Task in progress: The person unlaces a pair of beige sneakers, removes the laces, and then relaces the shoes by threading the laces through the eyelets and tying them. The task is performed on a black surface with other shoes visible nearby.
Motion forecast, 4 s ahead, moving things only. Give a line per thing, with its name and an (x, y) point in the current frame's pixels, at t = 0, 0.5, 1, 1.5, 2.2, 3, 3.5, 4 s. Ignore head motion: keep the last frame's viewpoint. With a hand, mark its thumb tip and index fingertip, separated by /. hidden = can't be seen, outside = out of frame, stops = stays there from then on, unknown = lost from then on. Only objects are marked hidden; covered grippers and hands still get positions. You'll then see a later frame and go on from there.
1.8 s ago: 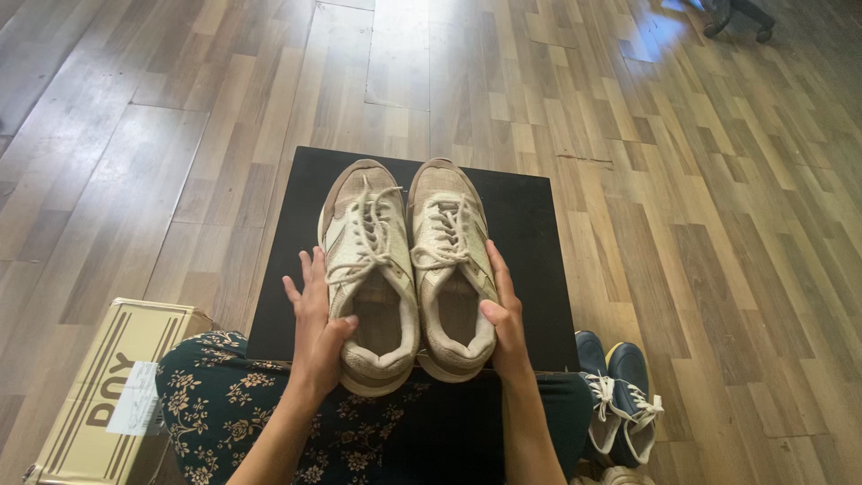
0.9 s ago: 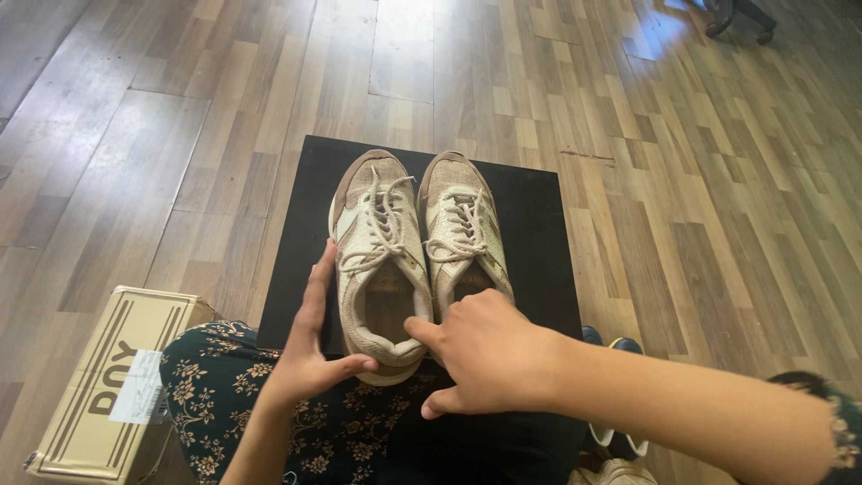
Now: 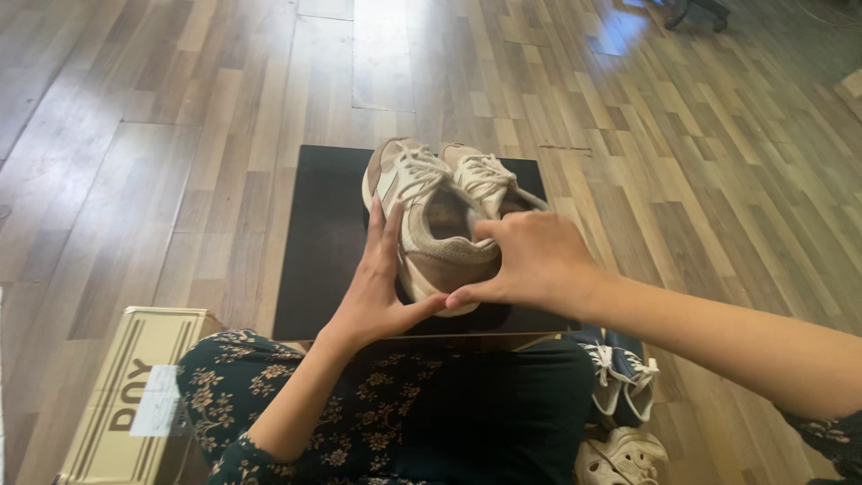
white and tan sneaker: (423, 222) (697, 239) (608, 233) (639, 220) (639, 220) (639, 220) hidden hidden
white and tan sneaker: (488, 189) (709, 231) (625, 253) (581, 216) stops
beige perforated lace-up sneaker: hidden outside outside outside (626, 451) (732, 391) (432, 224) (413, 211)
beige perforated lace-up sneaker: hidden outside outside outside outside (747, 373) (484, 261) (479, 244)
left hand: (445, 301)/(392, 198) (494, 335)/(456, 242) (507, 333)/(474, 243) (486, 319)/(450, 238) (466, 287)/(410, 211) (447, 273)/(404, 208) (446, 284)/(395, 202) (427, 269)/(385, 196)
right hand: (448, 314)/(479, 244) (650, 324)/(681, 285) (573, 298)/(588, 277) (610, 333)/(629, 322) outside (723, 409)/(767, 395) (466, 231)/(456, 204) (475, 282)/(519, 219)

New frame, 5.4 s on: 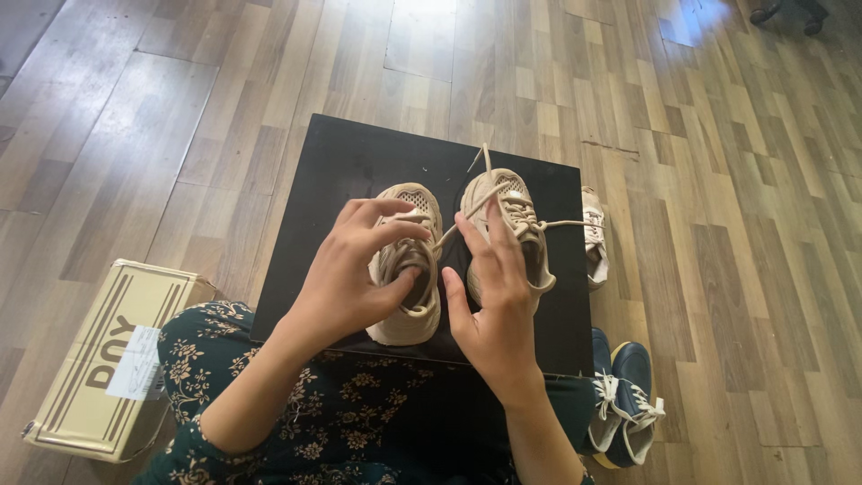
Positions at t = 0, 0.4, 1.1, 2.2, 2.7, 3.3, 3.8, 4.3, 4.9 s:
beige perforated lace-up sneaker: (405, 264) (402, 262) (407, 264) (413, 266) (402, 271) (404, 278) (411, 278) (394, 272) (386, 272)
left hand: (411, 271)/(420, 240) (330, 208)/(328, 204) (426, 254)/(427, 242) (412, 269)/(415, 254) (376, 277)/(373, 263) (409, 271)/(405, 256) (404, 271)/(398, 268) (344, 256)/(319, 236) (382, 262)/(375, 256)
right hand: (452, 270)/(461, 226) (427, 279)/(444, 237) (438, 261)/(440, 251) (435, 270)/(442, 271) (431, 279)/(437, 281) (420, 281)/(426, 282) (429, 277)/(437, 283) (419, 279)/(419, 249) (398, 262)/(408, 254)

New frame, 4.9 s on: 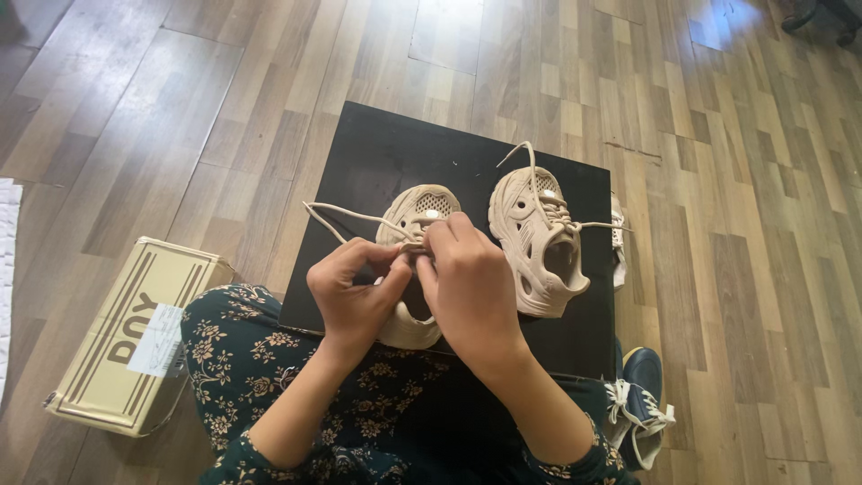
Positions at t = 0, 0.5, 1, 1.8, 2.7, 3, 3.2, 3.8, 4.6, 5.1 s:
beige perforated lace-up sneaker: (415, 264) (415, 264) (413, 267) (408, 264) (420, 278) (421, 277) (416, 276) (416, 277) (406, 286) (424, 285)
left hand: (402, 254)/(396, 247) (403, 259)/(398, 253) (400, 261)/(384, 231) (390, 263)/(361, 224) (415, 277)/(417, 276) (423, 277)/(416, 268) (438, 274)/(436, 265) (433, 273)/(430, 264) (422, 270)/(402, 243) (422, 280)/(418, 272)
right hand: (418, 255)/(430, 248) (454, 241)/(457, 217) (490, 212)/(491, 218) (561, 268)/(568, 276) (471, 267)/(470, 268) (458, 271)/(462, 266) (455, 272)/(457, 268) (456, 273)/(460, 275) (451, 280)/(458, 287) (465, 280)/(472, 288)

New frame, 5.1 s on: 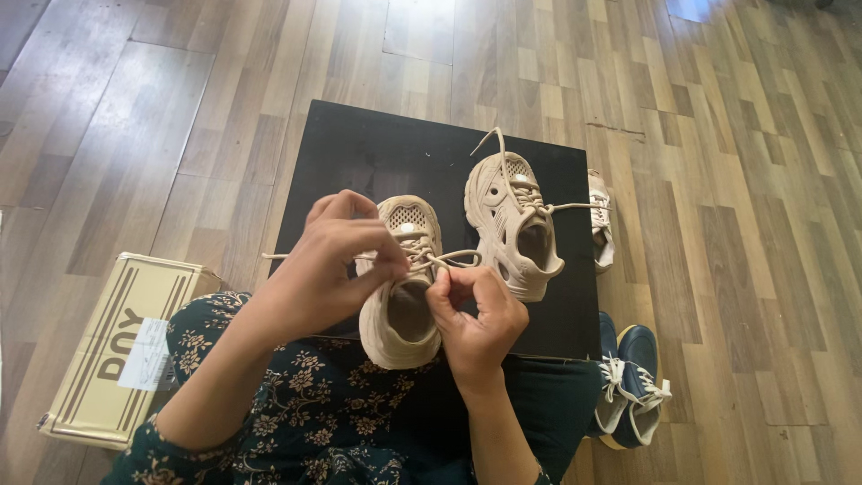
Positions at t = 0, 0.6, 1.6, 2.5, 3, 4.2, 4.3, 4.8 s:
beige perforated lace-up sneaker: (401, 280) (385, 272) (388, 261) (379, 274) (383, 280) (396, 288) (394, 287) (403, 293)
left hand: (398, 276)/(394, 268) (311, 204)/(324, 224) (380, 425)/(413, 394) (355, 261)/(348, 264) (362, 264)/(352, 270) (379, 274)/(369, 284) (376, 273)/(365, 286) (386, 279)/(379, 289)
right hand: (443, 273)/(450, 280) (439, 273)/(445, 279) (427, 267)/(429, 263) (380, 278)/(388, 272) (382, 262)/(391, 262) (422, 265)/(404, 275) (445, 261)/(432, 276) (508, 308)/(493, 326)

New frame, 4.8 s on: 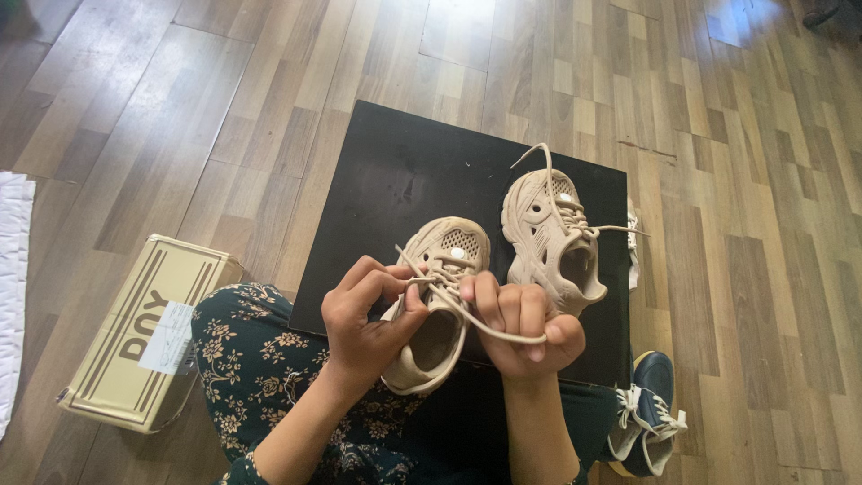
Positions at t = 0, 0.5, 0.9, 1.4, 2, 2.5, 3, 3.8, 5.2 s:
beige perforated lace-up sneaker: (435, 302) (435, 294) (428, 296) (429, 292) (427, 293) (419, 300) (418, 306) (408, 304) (394, 286)
left hand: (416, 284)/(408, 294) (418, 278)/(405, 286) (438, 279)/(434, 264) (426, 288)/(422, 271) (414, 276)/(412, 270) (415, 298)/(410, 278) (407, 260)/(412, 274) (337, 252)/(336, 274) (241, 250)/(241, 293)
right hand: (546, 329)/(528, 345) (576, 467)/(524, 481) (457, 290)/(463, 270) (472, 287)/(462, 258) (457, 269)/(457, 258) (445, 285)/(438, 269) (476, 278)/(464, 279) (519, 248)/(511, 267) (549, 269)/(539, 293)

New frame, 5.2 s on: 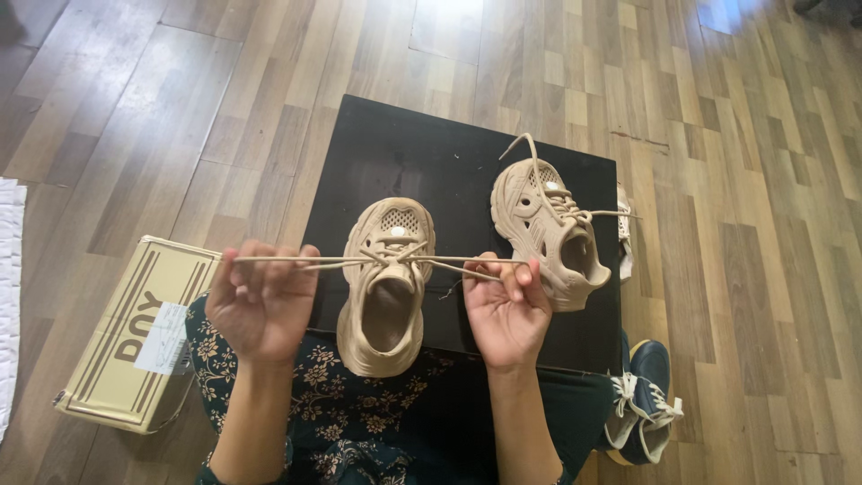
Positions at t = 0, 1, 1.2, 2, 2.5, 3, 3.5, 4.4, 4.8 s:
beige perforated lace-up sneaker: (387, 283) (396, 281) (402, 288) (401, 297) (403, 295) (400, 292) (398, 292) (395, 301) (403, 309)
left hand: (232, 252)/(234, 294) (363, 252)/(363, 252) (315, 256)/(327, 249) (393, 279)/(388, 273) (403, 272)/(400, 273) (386, 262)/(376, 258) (406, 265)/(406, 246) (343, 222)/(332, 224) (418, 283)/(417, 268)
right hand: (540, 262)/(530, 286) (439, 249)/(434, 248) (483, 246)/(471, 249) (421, 313)/(441, 295) (413, 298)/(430, 283) (425, 280)/(432, 294) (420, 282)/(428, 284) (442, 293)/(447, 308) (430, 299)/(442, 312)

